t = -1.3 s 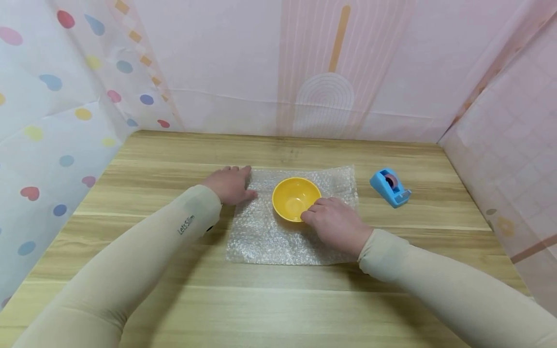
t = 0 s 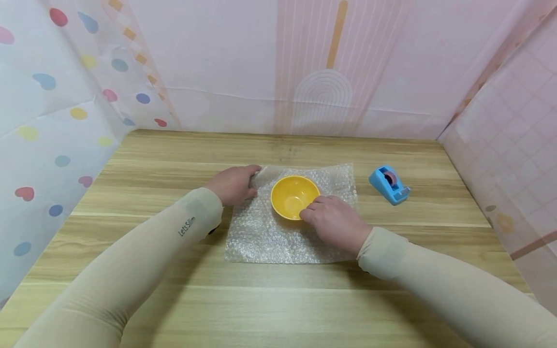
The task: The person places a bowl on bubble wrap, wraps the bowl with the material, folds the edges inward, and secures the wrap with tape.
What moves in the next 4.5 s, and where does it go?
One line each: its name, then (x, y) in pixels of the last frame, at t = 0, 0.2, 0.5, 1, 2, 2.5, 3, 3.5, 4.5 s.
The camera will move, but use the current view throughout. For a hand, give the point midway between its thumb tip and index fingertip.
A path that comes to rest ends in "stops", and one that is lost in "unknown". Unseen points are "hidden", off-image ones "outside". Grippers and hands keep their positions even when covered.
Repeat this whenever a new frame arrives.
left hand: (247, 180) (246, 174) (238, 164) (252, 176) (271, 190) (276, 201) (279, 210) (277, 215) (277, 215)
right hand: (292, 221) (292, 221) (291, 221) (291, 221) (292, 221) (293, 221) (294, 219) (295, 219) (298, 204)

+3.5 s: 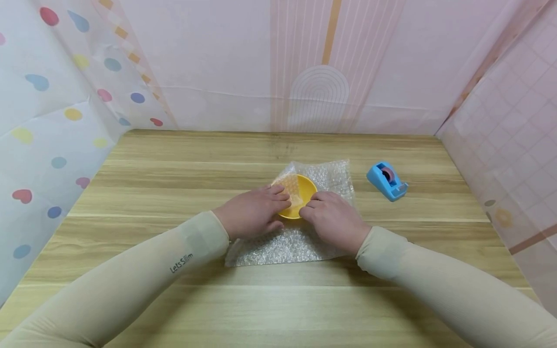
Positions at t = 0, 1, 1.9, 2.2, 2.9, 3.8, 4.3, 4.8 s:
right hand: (293, 217) (295, 202) (323, 168) (325, 168) (327, 166) (320, 179) (314, 181) (310, 182)

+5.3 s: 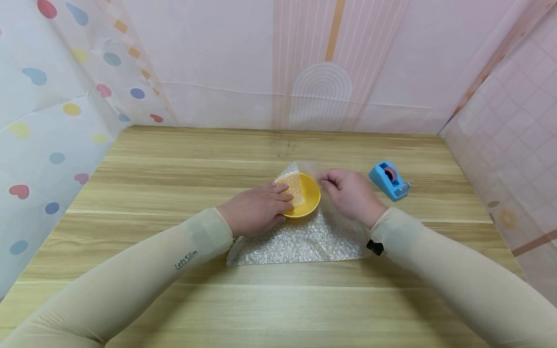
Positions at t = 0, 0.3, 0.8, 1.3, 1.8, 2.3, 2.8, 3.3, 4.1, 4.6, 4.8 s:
right hand: (306, 182) (300, 187) (292, 194) (290, 198) (289, 204) (289, 206) (291, 210) (300, 203) (307, 197) (317, 198) (321, 199)

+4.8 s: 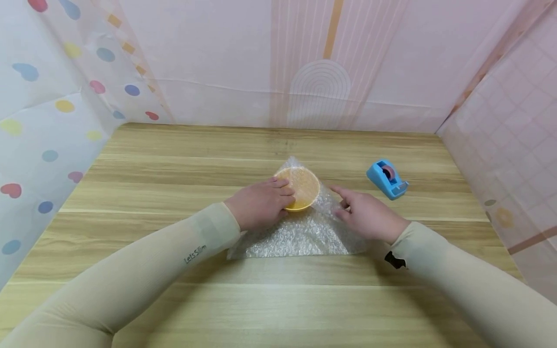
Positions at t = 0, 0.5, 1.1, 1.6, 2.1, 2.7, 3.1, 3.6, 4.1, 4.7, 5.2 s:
bubble wrap sheet: (299, 215) (300, 212) (300, 211) (301, 210) (299, 208) (291, 206) stops
left hand: (277, 208) (278, 205) (278, 204) (277, 204) (277, 205) (277, 202) (277, 200) (278, 201) (277, 202) (275, 200) (267, 187)
right hand: (319, 198) (325, 208) (331, 215) (334, 218) (329, 202) (314, 181) (313, 182) (297, 198) (291, 200) stops

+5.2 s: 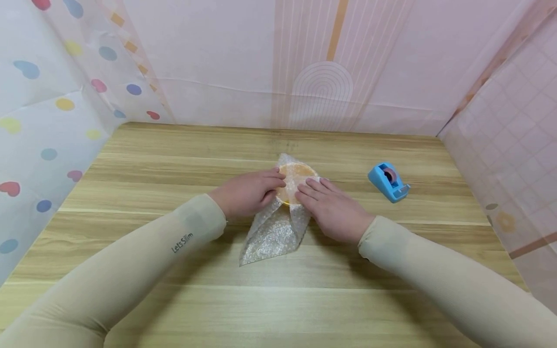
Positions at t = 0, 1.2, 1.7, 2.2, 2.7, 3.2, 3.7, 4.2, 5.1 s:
bubble wrap sheet: (288, 206) (285, 204) (286, 203) (285, 200) (285, 197) (283, 195) (283, 192) (284, 192) (288, 189)
left hand: (268, 188) (269, 187) (270, 185) (269, 178) (266, 177) (261, 180) (255, 185) (253, 192) (254, 196)
right hand: (290, 201) (289, 194) (291, 194) (289, 193) (288, 191) stops

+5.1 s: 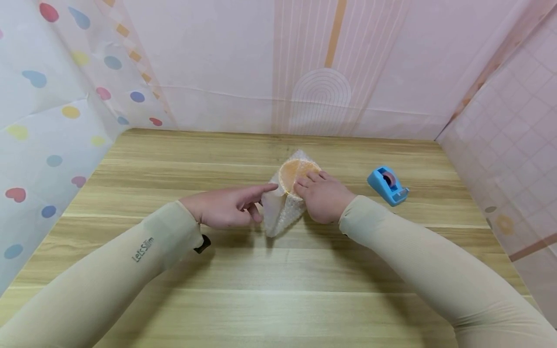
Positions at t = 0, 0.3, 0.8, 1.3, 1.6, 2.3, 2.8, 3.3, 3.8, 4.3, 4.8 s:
bubble wrap sheet: (288, 192) (288, 192) (292, 189) (295, 185) (295, 184) stops
left hand: (254, 200) (260, 194) (270, 193) (272, 183) (270, 181) (270, 179) (273, 174) (271, 196) (272, 192) (276, 193) (275, 195)

